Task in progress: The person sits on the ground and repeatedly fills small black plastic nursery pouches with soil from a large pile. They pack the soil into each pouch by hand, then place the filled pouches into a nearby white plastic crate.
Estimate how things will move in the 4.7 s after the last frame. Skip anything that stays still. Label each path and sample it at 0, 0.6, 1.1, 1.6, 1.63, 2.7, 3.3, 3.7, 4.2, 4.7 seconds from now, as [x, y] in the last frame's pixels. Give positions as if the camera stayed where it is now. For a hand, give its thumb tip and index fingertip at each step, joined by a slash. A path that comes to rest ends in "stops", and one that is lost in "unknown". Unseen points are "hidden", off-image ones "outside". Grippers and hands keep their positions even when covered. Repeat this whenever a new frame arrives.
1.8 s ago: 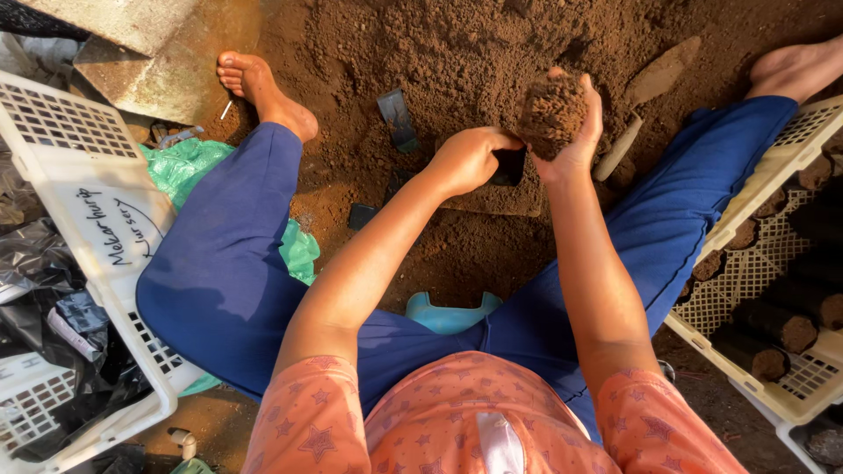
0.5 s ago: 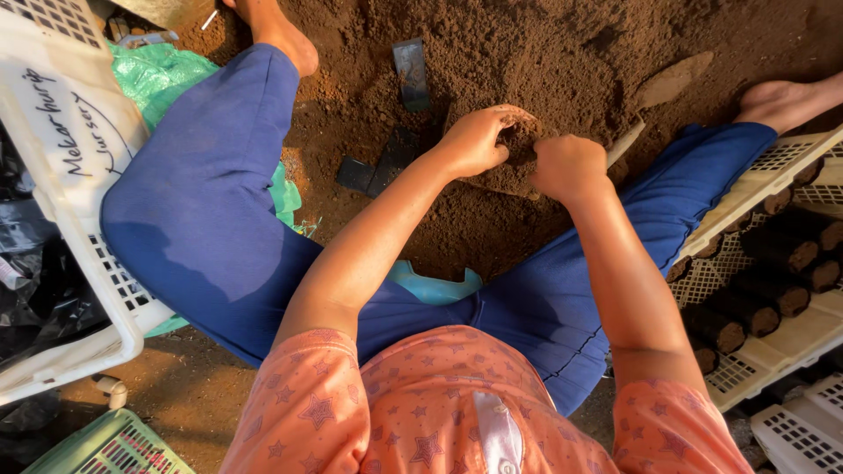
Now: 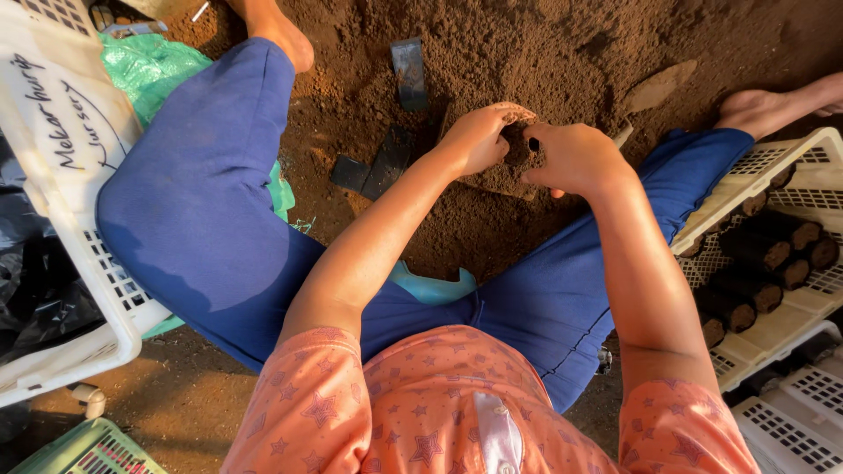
black plastic nursery pouch with soil: [519, 142] [515, 132] [504, 134] [521, 142] [524, 142] [518, 148] [513, 141] [495, 150] [496, 145] [488, 145]
left hand: [498, 143]/[514, 108] [501, 140]/[474, 168] [501, 149]/[488, 166] [502, 149]/[490, 159] [504, 149]/[490, 159] [506, 138]/[485, 154] [498, 148]/[488, 169] [487, 160]/[469, 165] [483, 161]/[479, 127] [476, 152]/[458, 145]
right hand: [530, 180]/[533, 139] [531, 185]/[529, 144] [516, 175]/[520, 172] [515, 186]/[516, 179] [514, 186]/[517, 174] [534, 138]/[541, 158] [523, 87]/[538, 77] [589, 87]/[565, 81] [544, 92]/[529, 101] [508, 146]/[521, 154]

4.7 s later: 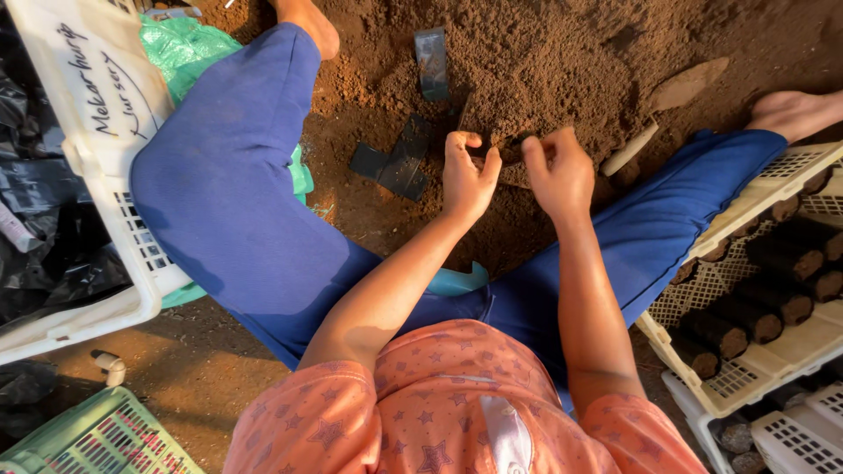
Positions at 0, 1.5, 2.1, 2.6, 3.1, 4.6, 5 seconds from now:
black plastic nursery pouch with soil: [510, 140] [551, 128] [505, 120] [466, 46] [476, 54] [534, 150] [551, 144]
trowel with wooden handle: [655, 120] [655, 120] [673, 129] [522, 176] [646, 121] [681, 136] [681, 136]
left hand: [497, 146]/[478, 139] [503, 119]/[524, 104] [447, 98]/[511, 100] [504, 107]/[484, 45] [504, 114]/[480, 49] [520, 156]/[504, 163] [530, 142]/[524, 145]
right hand: [531, 142]/[543, 150] [592, 124]/[578, 128] [640, 142]/[675, 143] [536, 198]/[553, 193] [648, 138]/[658, 145] [553, 154]/[571, 159] [576, 141]/[578, 154]

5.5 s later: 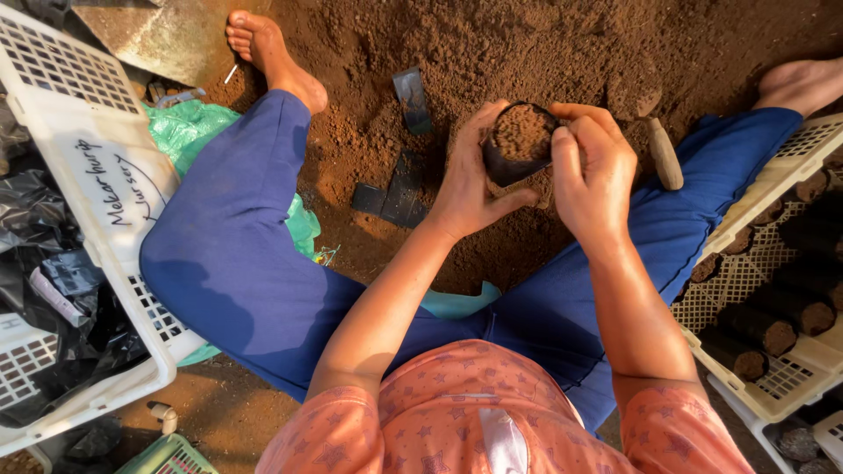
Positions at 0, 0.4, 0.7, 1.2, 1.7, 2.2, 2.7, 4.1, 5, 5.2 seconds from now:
black plastic nursery pouch with soil: [519, 141] [514, 128] [512, 125] [537, 152] [666, 219] [778, 342] [722, 338] [684, 309] [750, 341] [750, 341]
black plastic nursery pouch: [406, 184] [406, 184] [406, 184] [406, 184] [406, 184] [406, 184] [406, 184] [391, 152] [390, 163] [394, 157]
left hand: [540, 194]/[497, 109] [490, 161]/[495, 99] [500, 168]/[493, 94] [541, 203]/[510, 108] [624, 241]/[661, 170] [634, 227]/[649, 167] [579, 217]/[592, 166] [396, 167]/[379, 165] [384, 151]/[373, 151] [384, 149]/[377, 152]
right hand: [565, 133]/[565, 152] [517, 198]/[566, 114] [526, 182]/[565, 115] [627, 166]/[586, 100] [612, 227]/[664, 170] [753, 347]/[774, 325] [711, 357]/[715, 328] [666, 325]/[686, 290] [798, 264]/outside [824, 268]/outside

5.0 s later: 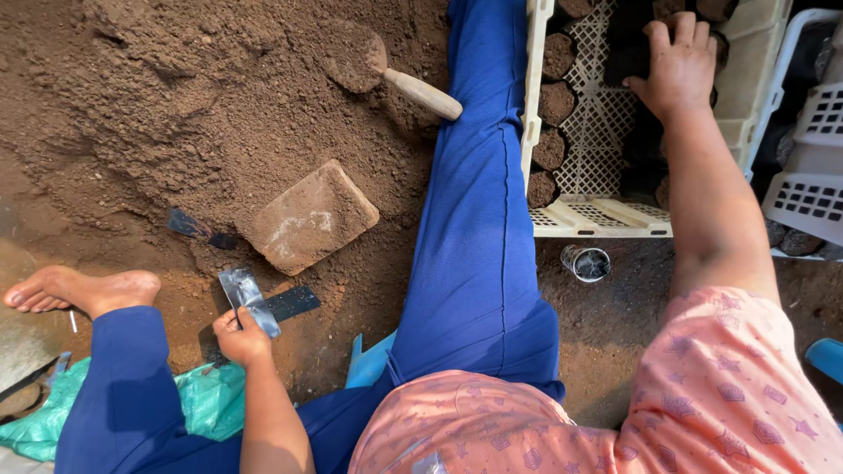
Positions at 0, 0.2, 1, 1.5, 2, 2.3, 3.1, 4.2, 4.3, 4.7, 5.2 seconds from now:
black plastic nursery pouch: [249, 302] [248, 294] [219, 251] [228, 248] [214, 257] [260, 225] [253, 246] [281, 219] [254, 250] [247, 270] [255, 286]
crumpled black plastic pouch: hidden hidden hidden [203, 303] [225, 321] [188, 330] [164, 365] stops
flat black plastic pouch: hidden hidden hidden hidden hidden hidden [173, 322] [103, 364] [104, 333] [114, 328] [114, 328]
left hand: [236, 297]/[229, 304] [235, 295]/[233, 301] [230, 287]/[244, 276] [184, 307]/[183, 281] [206, 301]/[214, 290] [180, 315]/[185, 300] [206, 298]/[217, 281] [107, 346]/[96, 355] [169, 293]/[169, 286] [241, 276]/[247, 281] [258, 285]/[253, 288]
right hand: [633, 81]/[649, 41] [642, 81]/[673, 35] [258, 250]/[256, 249] [256, 238]/[257, 229] [250, 247]/[239, 243] [266, 216]/[260, 203] [239, 249]/[242, 234] [275, 209]/[277, 211] [263, 226]/[263, 228] [255, 246]/[265, 239] [257, 266]/[265, 267]

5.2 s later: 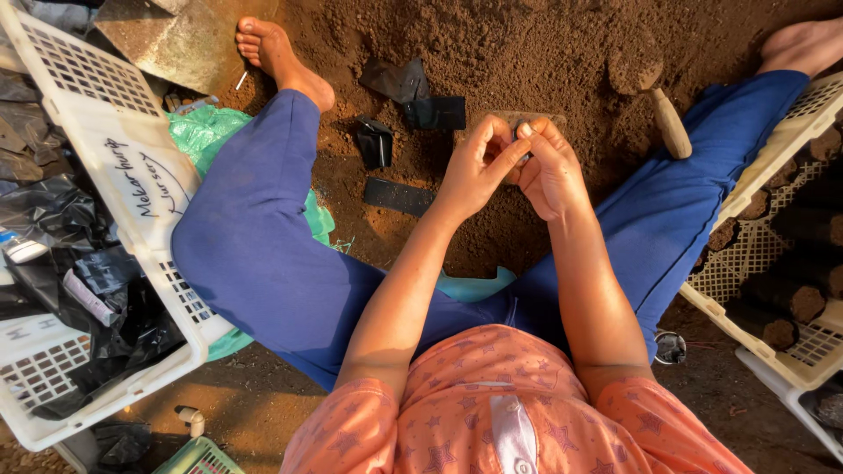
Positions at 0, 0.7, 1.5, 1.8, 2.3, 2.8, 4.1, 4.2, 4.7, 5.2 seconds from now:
black plastic nursery pouch: [519, 142] [507, 132] [501, 138] [497, 138] [504, 116] [495, 134] [502, 150] [498, 153] [505, 136] [511, 86]
left hand: [522, 143]/[509, 143] [492, 137]/[478, 118] [485, 138]/[464, 151] [479, 137]/[456, 154] [495, 127]/[468, 103] [483, 140]/[461, 145] [490, 159]/[490, 161] [484, 156]/[489, 158] [485, 140]/[519, 130] [495, 95]/[510, 70]
right hand: [531, 129]/[532, 135] [514, 137]/[542, 117] [517, 131]/[543, 139] [511, 129]/[535, 141] [512, 120]/[521, 117] [503, 135]/[526, 139] [504, 173]/[516, 154] [553, 143]/[554, 139] [607, 65]/[576, 73] [621, 23]/[592, 34]

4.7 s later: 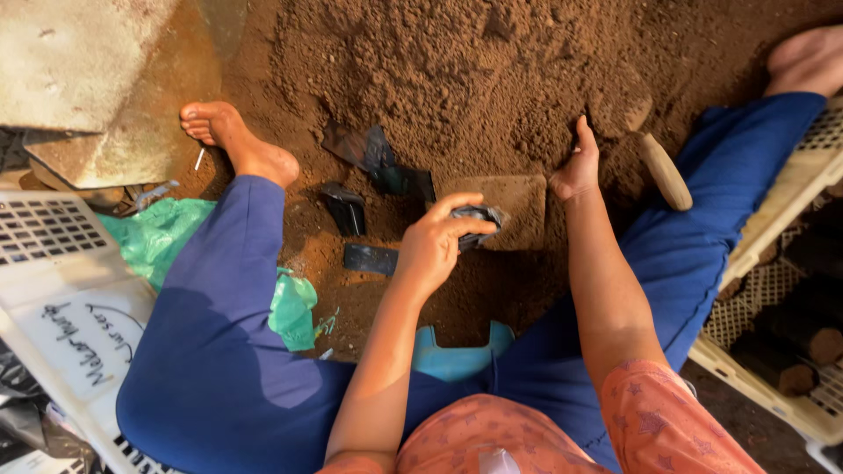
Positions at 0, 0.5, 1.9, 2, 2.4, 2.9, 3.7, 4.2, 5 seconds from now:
black plastic nursery pouch: [476, 224] [478, 168] [485, 223] [484, 225] [475, 238] [461, 216] [465, 198] [473, 207] [466, 204]
left hand: [456, 227]/[490, 219] [462, 177]/[475, 152] [473, 209]/[477, 204] [468, 209]/[474, 203] [478, 226]/[475, 220] [445, 219]/[463, 201] [442, 207]/[465, 180] [456, 209]/[478, 182] [445, 209]/[468, 179]
right hand: [582, 114]/[552, 116] [589, 88]/[561, 90] [502, 241]/[494, 232] [498, 249]/[497, 239] [482, 268]/[479, 260] [483, 244]/[487, 231] [477, 127]/[502, 91] [524, 135]/[502, 137] [493, 181]/[494, 157]

